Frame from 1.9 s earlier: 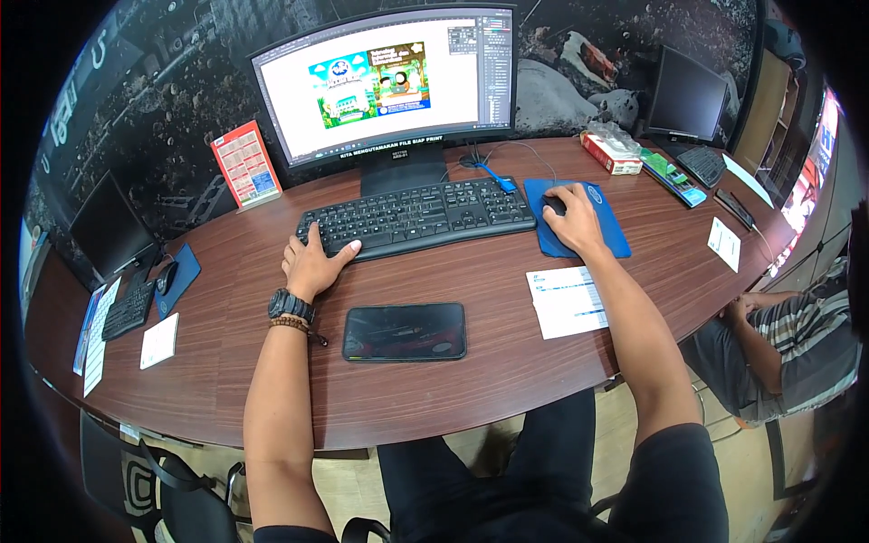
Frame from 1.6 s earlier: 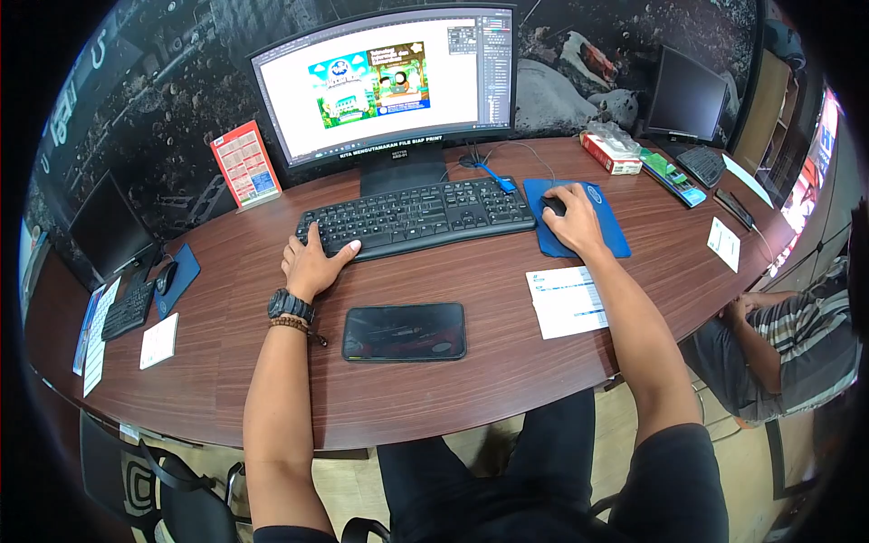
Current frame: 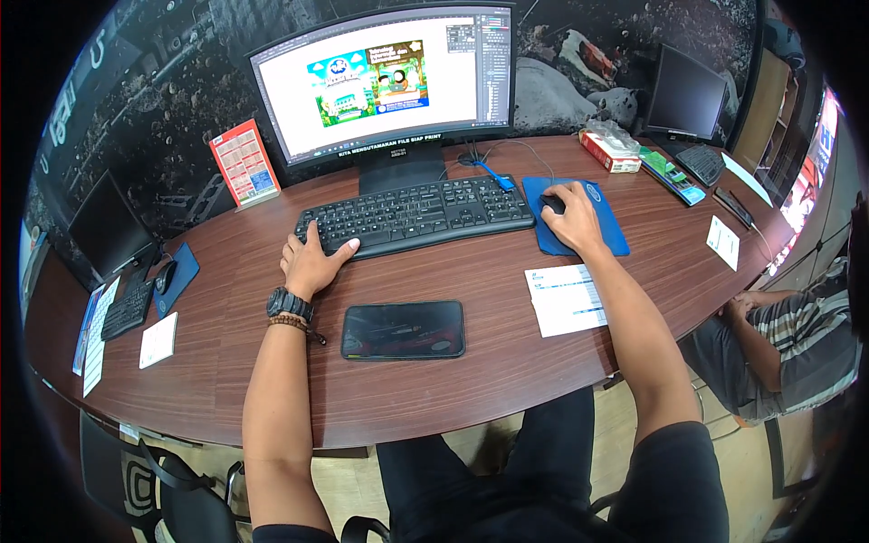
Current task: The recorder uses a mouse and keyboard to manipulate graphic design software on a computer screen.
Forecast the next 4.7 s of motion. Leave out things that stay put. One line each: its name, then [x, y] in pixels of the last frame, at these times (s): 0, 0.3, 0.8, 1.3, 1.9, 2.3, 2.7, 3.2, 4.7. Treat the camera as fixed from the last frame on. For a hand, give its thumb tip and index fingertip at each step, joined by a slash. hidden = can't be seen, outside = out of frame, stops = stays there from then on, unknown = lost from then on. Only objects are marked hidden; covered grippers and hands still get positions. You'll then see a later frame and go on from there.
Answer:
right hand: [549, 210]/[551, 193] [549, 210]/[549, 194] [548, 210]/[550, 194] [550, 209]/[552, 194] [406, 217]/[398, 209] [406, 210]/[393, 209] [437, 206]/[420, 206] [458, 208]/[451, 205] [548, 205]/[549, 189]

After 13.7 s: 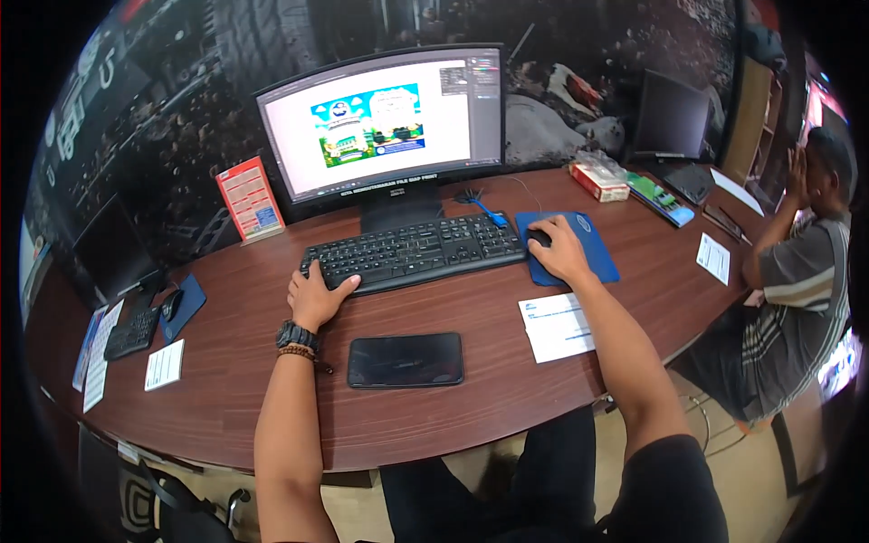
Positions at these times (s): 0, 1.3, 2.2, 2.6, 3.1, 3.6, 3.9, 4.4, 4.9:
black computer mouse: [540, 238] [551, 235] [552, 234] [551, 235] [552, 235] [550, 233] [553, 233] stops
left hand: [363, 279]/[318, 262] [363, 263]/[334, 258] [362, 260]/[334, 257] [361, 262]/[334, 259] [361, 261]/[334, 258] [365, 263]/[327, 252] [370, 276]/[322, 254] unknown
right hand: [534, 242]/[535, 228] [545, 241]/[545, 225] [545, 240]/[546, 224] [545, 241]/[545, 225] [545, 240]/[545, 225] [546, 238]/[547, 220] [547, 238]/[548, 222] [549, 238]/[550, 222] [553, 237]/[556, 221]

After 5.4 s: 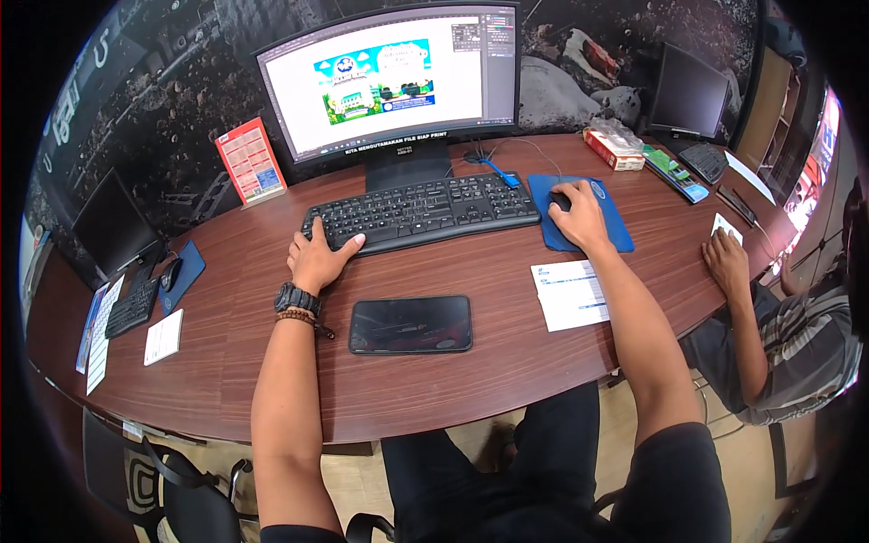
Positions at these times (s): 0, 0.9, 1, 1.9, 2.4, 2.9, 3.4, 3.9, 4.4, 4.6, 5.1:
right hand: [556, 205]/[558, 190] [555, 203]/[558, 187] [555, 202]/[559, 185] [555, 207]/[555, 190] [555, 207]/[555, 189] [554, 206]/[563, 187] [554, 207]/[555, 189] [553, 206]/[554, 190] [554, 206]/[555, 189] [553, 206]/[555, 190] [520, 188]/[517, 173]

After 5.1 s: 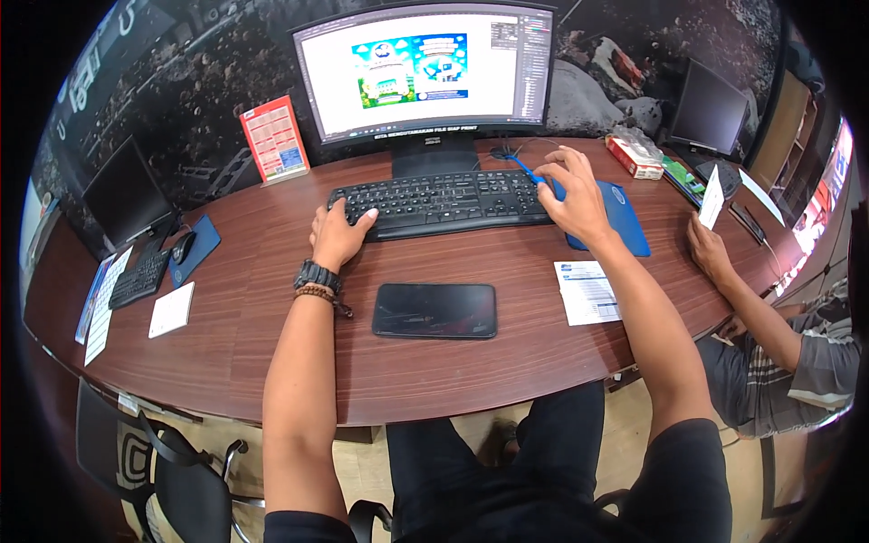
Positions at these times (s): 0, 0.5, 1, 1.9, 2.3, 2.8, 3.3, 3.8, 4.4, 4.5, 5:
left hand: [373, 214]/[338, 201] [364, 214]/[347, 202] [349, 220]/[351, 204] [354, 231]/[378, 205] [376, 217]/[357, 196] [389, 227]/[351, 200] unknown
right hand: [547, 186]/[544, 172] [494, 186]/[490, 177] [453, 189]/[447, 182] [461, 197]/[441, 197] [563, 191]/[554, 185] [555, 207]/[559, 205] [554, 206]/[556, 204] [572, 200]/[576, 188] stops

